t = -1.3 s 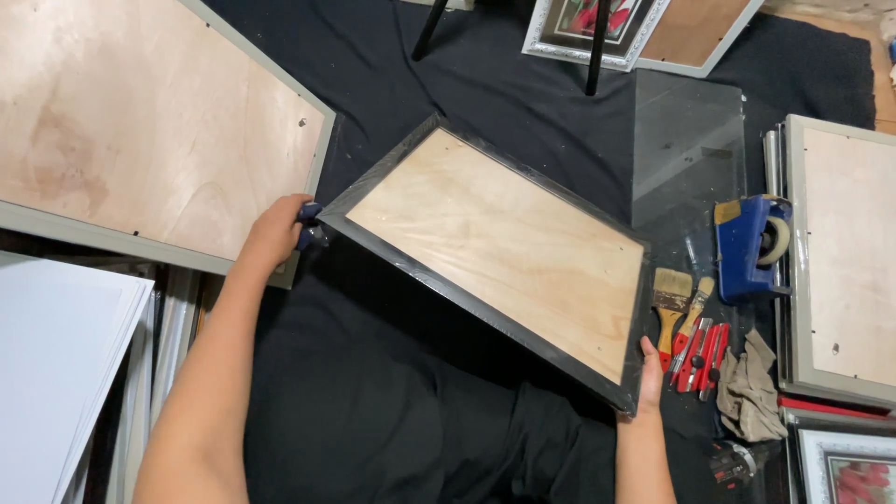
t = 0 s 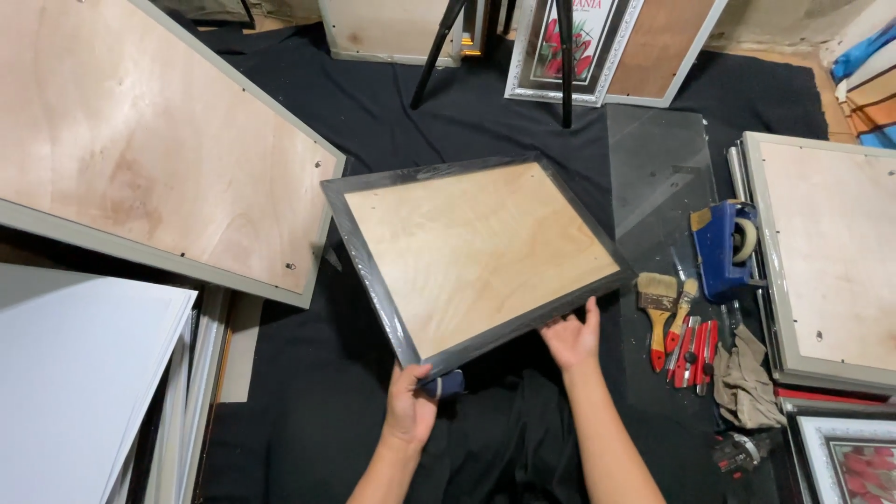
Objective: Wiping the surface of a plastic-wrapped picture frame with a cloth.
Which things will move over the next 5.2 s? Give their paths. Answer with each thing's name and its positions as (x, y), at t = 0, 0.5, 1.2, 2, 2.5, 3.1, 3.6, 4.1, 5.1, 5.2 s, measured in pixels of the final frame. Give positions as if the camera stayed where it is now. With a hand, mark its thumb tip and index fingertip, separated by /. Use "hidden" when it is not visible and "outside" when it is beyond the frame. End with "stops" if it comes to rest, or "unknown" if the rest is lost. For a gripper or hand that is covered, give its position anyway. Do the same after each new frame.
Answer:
plastic-wrapped picture frame: (476, 258) (484, 278) (495, 270) (490, 266) (488, 265) (494, 271) (492, 268) (490, 269) (496, 310) (509, 316)
dark blue cloth: (445, 384) (451, 415) (368, 243) (365, 241) (418, 341) (365, 249) (386, 301) (451, 402) (355, 426) (348, 423)
left hand: (427, 370)/(423, 333) (450, 383)/(443, 354) (364, 237)/(349, 239) (367, 226)/(354, 234) (420, 333)/(410, 333) (363, 235)/(357, 243) (381, 296)/(374, 296) (446, 394)/(448, 393) (364, 404)/(373, 383) (358, 398)/(371, 384)
right hand: (594, 298)/(558, 294) (568, 330)/(532, 314) (568, 323)/(533, 319) (547, 321)/(517, 323) (544, 320)/(514, 320) (546, 322)/(516, 326) (544, 326)/(515, 328) (547, 327)/(515, 321) (600, 338)/(588, 332) (610, 348)/(599, 344)

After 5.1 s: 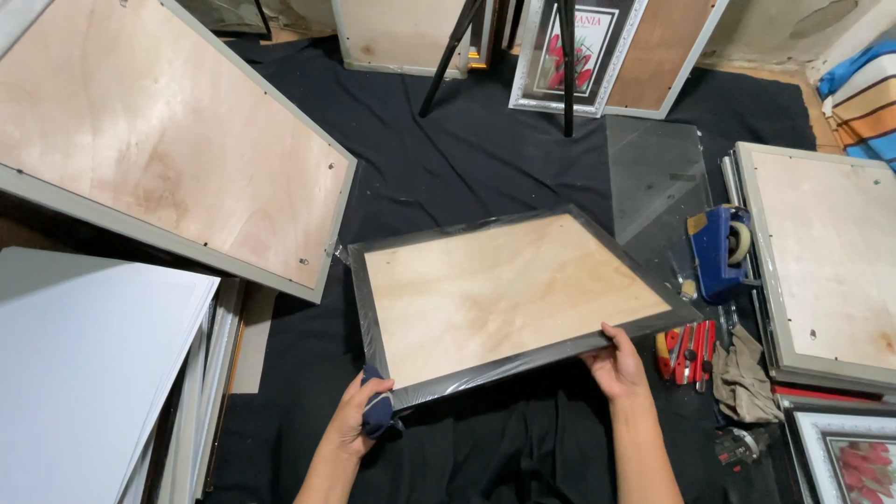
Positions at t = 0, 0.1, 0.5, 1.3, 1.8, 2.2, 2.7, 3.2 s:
plastic-wrapped picture frame: (510, 300) (522, 305) (531, 322) (503, 322) (520, 254) (508, 228) (494, 208) (485, 244)
dark blue cloth: (377, 406) (370, 403) (347, 397) (342, 308) (339, 255) (361, 240) (370, 238) (378, 250)
left hand: (385, 384)/(393, 366) (380, 378)/(391, 367) (360, 370)/(370, 368) (357, 347)/(354, 325) (378, 247)/(359, 243) (389, 236)/(367, 226) (384, 234)/(360, 229) (390, 249)/(368, 248)
right hand: (608, 328)/(596, 323) (617, 337)/(607, 334) (622, 367)/(614, 364) (600, 355)/(585, 351) (608, 289)/(655, 263) (604, 245)/(637, 235) (595, 238)/(619, 240) (580, 266)/(602, 267)

